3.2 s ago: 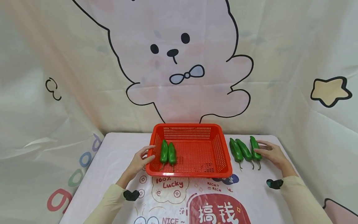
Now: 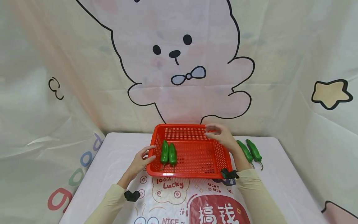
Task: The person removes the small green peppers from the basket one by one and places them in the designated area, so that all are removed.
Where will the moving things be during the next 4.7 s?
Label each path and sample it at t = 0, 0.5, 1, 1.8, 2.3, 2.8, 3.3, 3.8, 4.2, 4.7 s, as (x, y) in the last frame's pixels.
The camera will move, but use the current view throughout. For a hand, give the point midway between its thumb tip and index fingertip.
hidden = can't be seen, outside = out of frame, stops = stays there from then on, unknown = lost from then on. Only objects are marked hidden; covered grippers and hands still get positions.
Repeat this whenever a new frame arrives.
right hand: (209, 132) (197, 134) (186, 137) (179, 143) (176, 146) (174, 147) (172, 149) (171, 149) (172, 148) (172, 143)

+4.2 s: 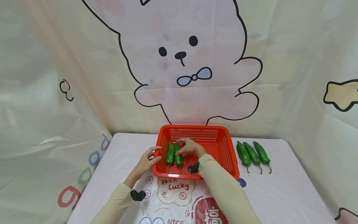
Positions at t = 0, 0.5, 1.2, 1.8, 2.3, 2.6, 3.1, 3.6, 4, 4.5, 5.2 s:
green pepper: (178, 156) (178, 151) (178, 143) (186, 139) (198, 135) (205, 134) (219, 135) (237, 138) (250, 141) (266, 147) (274, 152)
right hand: (178, 149) (178, 144) (179, 136) (187, 131) (199, 128) (207, 126) (222, 127) (241, 130) (255, 134) (271, 142) (278, 149)

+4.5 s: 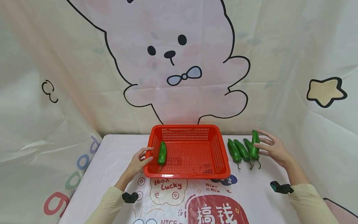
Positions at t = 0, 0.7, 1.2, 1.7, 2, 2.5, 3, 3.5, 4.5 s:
green pepper: (255, 144) (262, 148) (261, 151) stops
right hand: (259, 139) (266, 145) (265, 147) (265, 148) (267, 146) (259, 138) (238, 132) (218, 128) (189, 133)

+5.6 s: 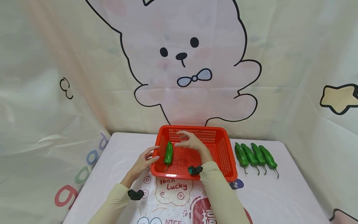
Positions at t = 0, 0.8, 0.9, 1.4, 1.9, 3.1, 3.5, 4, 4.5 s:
green pepper: (168, 154) (168, 154) (168, 154) (169, 154) (168, 153) (179, 140) (187, 137) (199, 139) (217, 139)
right hand: (178, 140) (173, 144) (172, 145) (169, 147) (169, 145) (181, 131) (189, 129) (201, 130) (220, 130)

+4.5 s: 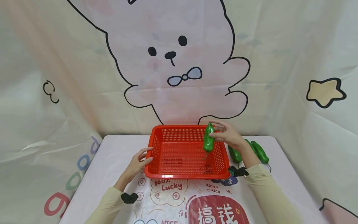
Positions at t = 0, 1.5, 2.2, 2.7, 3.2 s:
green pepper: (209, 138) (265, 153) (274, 152) stops
right hand: (212, 128) (270, 145) (275, 144) (271, 143) (272, 146)

